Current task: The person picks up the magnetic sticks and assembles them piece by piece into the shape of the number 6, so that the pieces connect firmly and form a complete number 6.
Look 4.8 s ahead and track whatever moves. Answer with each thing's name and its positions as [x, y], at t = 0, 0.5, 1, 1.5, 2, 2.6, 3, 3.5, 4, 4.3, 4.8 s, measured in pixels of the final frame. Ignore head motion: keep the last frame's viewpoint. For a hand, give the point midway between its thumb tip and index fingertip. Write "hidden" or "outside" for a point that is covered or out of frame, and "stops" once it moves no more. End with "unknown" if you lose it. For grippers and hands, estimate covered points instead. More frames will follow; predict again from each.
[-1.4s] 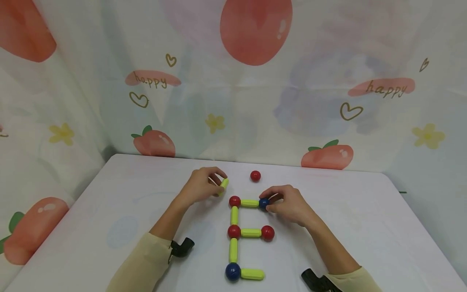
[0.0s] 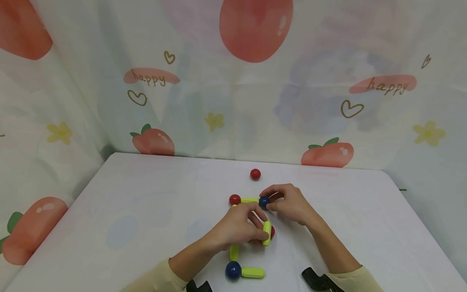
yellow-green magnetic stick: [267, 233] [271, 247] [271, 250] [271, 250] [269, 251] stops
left hand: [275, 229] [279, 243] [279, 246] [279, 248] [277, 249] [269, 231] [250, 201] [246, 198] stops
right hand: [272, 201] [272, 201] [272, 201] [272, 201] [272, 201] [272, 201] [272, 201] [272, 201] [272, 201] [272, 196] [269, 175]

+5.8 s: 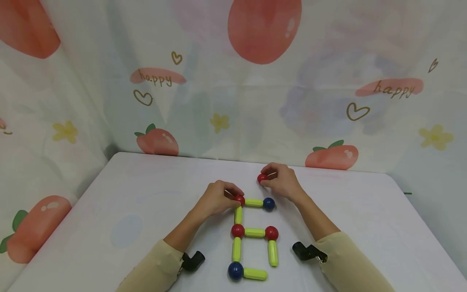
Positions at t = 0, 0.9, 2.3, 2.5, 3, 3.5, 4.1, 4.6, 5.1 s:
red magnetic ball: [262, 178] [268, 183] [272, 242] [272, 252] [273, 259] [274, 273] [275, 277] stops
right hand: [270, 177] [275, 181] [274, 243] [275, 252] [276, 260] [276, 275] [276, 264] [276, 230] [276, 236]

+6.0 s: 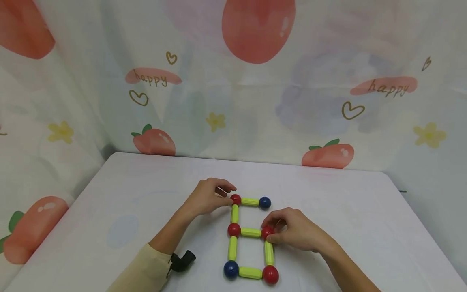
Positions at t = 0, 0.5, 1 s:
left hand: [242, 197] [243, 236] [244, 266]

